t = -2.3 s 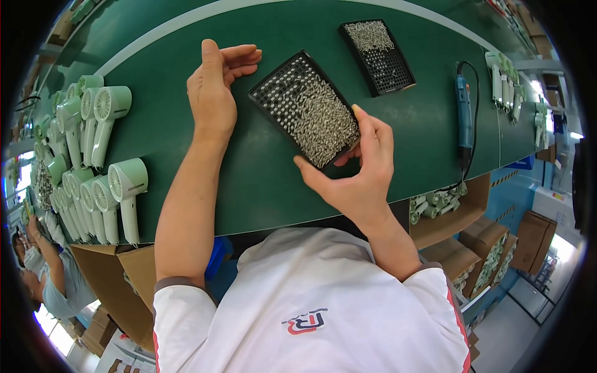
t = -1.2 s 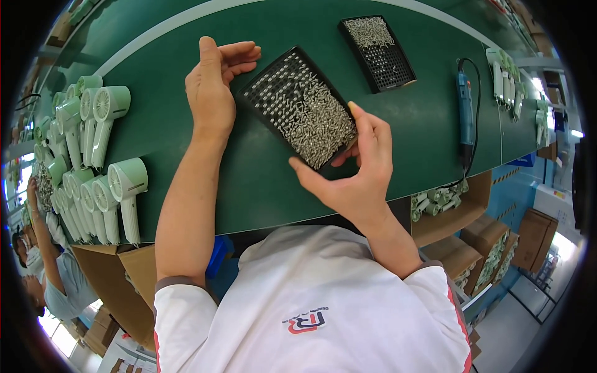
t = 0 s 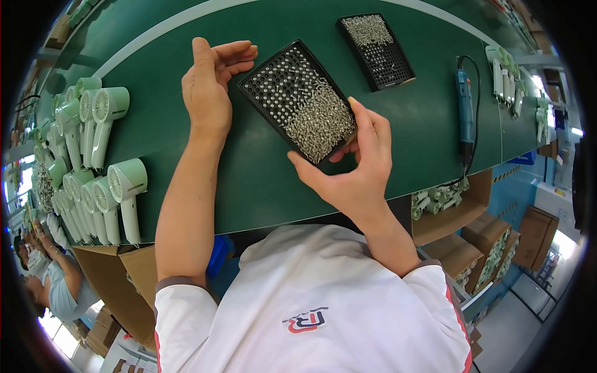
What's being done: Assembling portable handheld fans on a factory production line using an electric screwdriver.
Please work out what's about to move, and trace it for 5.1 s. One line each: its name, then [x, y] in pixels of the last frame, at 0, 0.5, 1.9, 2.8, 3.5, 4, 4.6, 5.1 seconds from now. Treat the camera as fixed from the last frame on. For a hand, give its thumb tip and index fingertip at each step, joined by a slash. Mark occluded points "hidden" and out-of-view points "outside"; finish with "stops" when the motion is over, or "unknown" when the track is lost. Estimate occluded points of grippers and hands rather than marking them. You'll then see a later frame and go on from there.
black screw tray with taped end: [298, 103] [305, 106] [287, 106] [289, 94] [295, 96] [295, 96] [303, 92] [301, 91]
left hand: [192, 40]/[244, 45] [187, 40]/[242, 43] [253, 69]/[261, 59] [260, 125]/[251, 115] [268, 129]/[259, 110] [271, 131]/[264, 115] [282, 127]/[274, 111] [282, 127]/[274, 111]
right hand: [302, 154]/[354, 97] [307, 155]/[358, 102] [312, 144]/[324, 81] [287, 119]/[288, 52] [309, 97]/[305, 38] [294, 106]/[288, 36] [286, 80]/[284, 19] [306, 75]/[306, 11]

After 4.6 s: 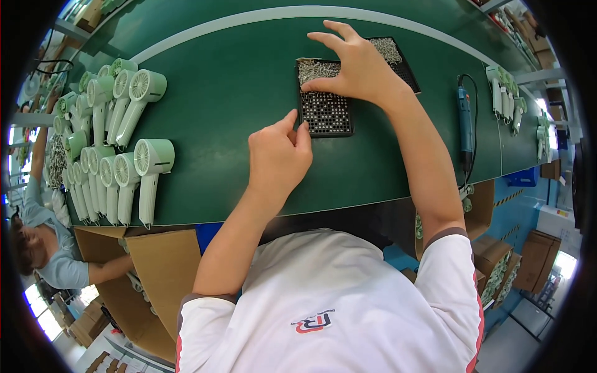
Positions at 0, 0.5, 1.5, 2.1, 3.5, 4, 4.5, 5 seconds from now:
mint green handheld fan: [149, 176] [149, 176] [149, 176] [149, 176] [268, 111] [262, 103] [289, 72] [262, 76]
left hand: [304, 128]/[297, 115] [304, 127]/[297, 115] [309, 127]/[302, 114] [278, 164]/[265, 143] [273, 143]/[270, 136] [272, 124]/[280, 129] [296, 90]/[296, 100] [279, 85]/[281, 95]
right hand: [310, 88]/[313, 36] [327, 86]/[331, 30] [340, 91]/[337, 38] [360, 120]/[364, 77] [283, 176]/[288, 148] [310, 141]/[304, 130] [324, 121]/[363, 87] [451, 110]/[468, 109]

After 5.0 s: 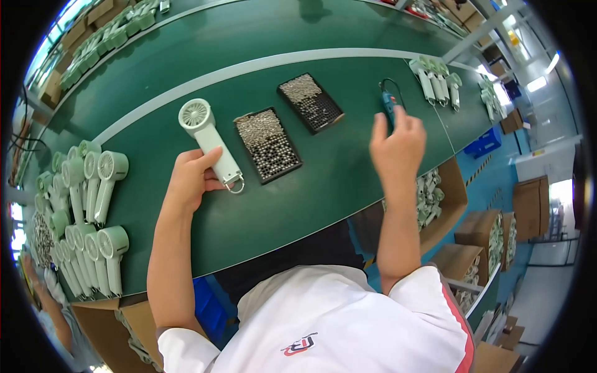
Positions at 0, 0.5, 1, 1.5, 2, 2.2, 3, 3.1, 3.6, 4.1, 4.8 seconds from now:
mint green handheld fan: [209, 140] [208, 140] [209, 142] [215, 143] [222, 146] [221, 146] [221, 146] stops
blue electric screwdriver: [391, 106] [397, 113] [395, 110] [392, 75] [296, 95] [288, 94] [283, 94] [266, 99] [268, 97] [275, 100] [281, 106]
left hand: [220, 146]/[226, 155] [220, 148]/[226, 155] [221, 149]/[226, 155] [234, 151]/[235, 157] [239, 156]/[239, 161] stops
right hand: [378, 118]/[395, 110] [393, 121]/[404, 115] [392, 119]/[405, 123] [423, 51]/[392, 38] [320, 72]/[294, 71] [311, 73]/[286, 71] [289, 70]/[279, 83] [277, 81]/[267, 86] [282, 77]/[269, 79] [300, 72]/[277, 72] [332, 62]/[288, 64]

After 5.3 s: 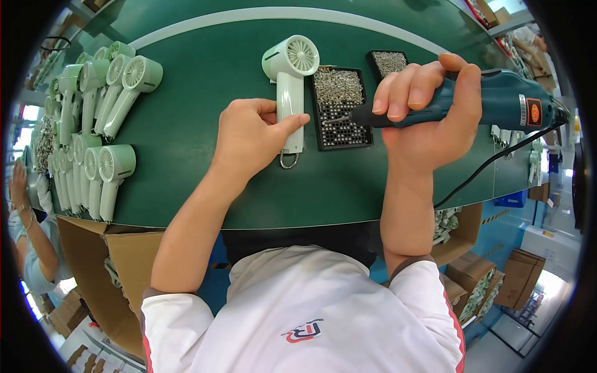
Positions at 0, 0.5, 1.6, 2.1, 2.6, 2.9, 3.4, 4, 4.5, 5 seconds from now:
mint green handheld fan: [290, 92] [273, 93] stops
blue electric screwdriver: [465, 101] [459, 104] [450, 98] [435, 101] [431, 108] [420, 104] [402, 97] [373, 96] [390, 99] [480, 122]
left hand: [302, 119]/[281, 114] [284, 121]/[264, 94] [308, 136]/[302, 121] [296, 115]/[267, 117] [301, 109]/[291, 120] [301, 110]/[292, 120] [303, 110]/[294, 120] [303, 109]/[296, 120] [305, 106]/[300, 117] [302, 113]/[285, 116]
right hand: [479, 78]/[440, 43] [478, 79]/[433, 42] [464, 70]/[416, 37] [432, 68]/[373, 39] [427, 80]/[369, 43] [408, 83]/[352, 50] [363, 77]/[324, 55] [324, 87]/[306, 81] [319, 89]/[306, 101] [473, 106]/[468, 112]

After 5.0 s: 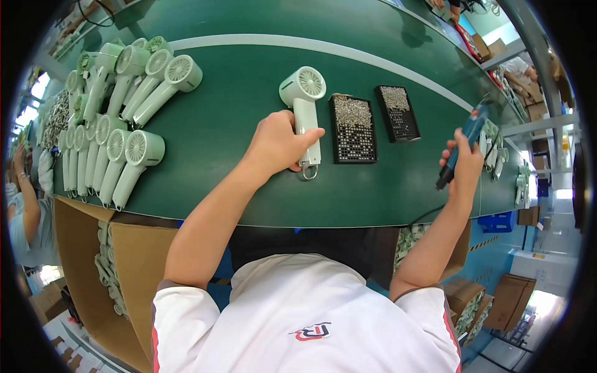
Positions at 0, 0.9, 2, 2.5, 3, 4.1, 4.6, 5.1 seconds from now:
mint green handheld fan: [304, 113] [278, 128] [319, 163] [322, 169] [313, 167] [322, 163] stops
blue electric screwdriver: [465, 145] [449, 154] [449, 154] [449, 154] hidden [461, 113] [430, 119] [429, 116]
left hand: [320, 132]/[304, 134] [275, 155]/[260, 152] [286, 141]/[297, 114] [319, 158]/[325, 95] [308, 165]/[323, 118] [316, 161]/[330, 120] [313, 162]/[330, 120] [309, 164]/[329, 119]
right hand: [458, 132]/[454, 137] [431, 151]/[438, 144] [357, 156]/[316, 112] [345, 158]/[313, 115] [421, 141]/[435, 127] [488, 105]/[466, 83] [452, 113]/[422, 91] [441, 108]/[415, 90]

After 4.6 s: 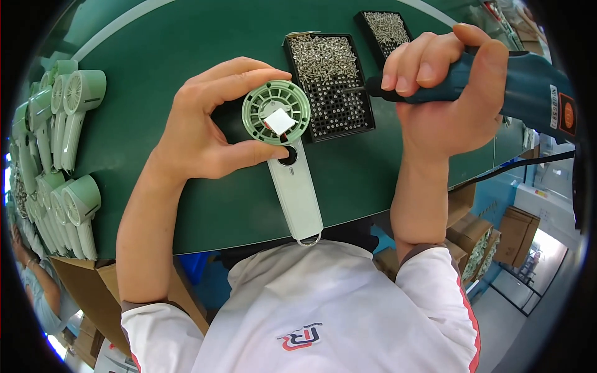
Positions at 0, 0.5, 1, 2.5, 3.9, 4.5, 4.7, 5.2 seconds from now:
mint green handheld fan: [286, 155] [287, 155] [285, 156] [289, 156] [292, 170] [284, 154] stops
blue electric screwdriver: [480, 82] [475, 73] [474, 68] [429, 59] [422, 6] [503, 79] [491, 77] [485, 70]
left hand: [275, 150]/[288, 80] [269, 153]/[286, 78] [269, 150]/[285, 79] [283, 148]/[290, 82] [286, 144]/[284, 99] [270, 139]/[286, 79] [270, 139]/[285, 80] [267, 143]/[283, 78]
right hand: [505, 71]/[457, 22] [487, 57]/[439, 18] [444, 18]/[416, 20] unknown

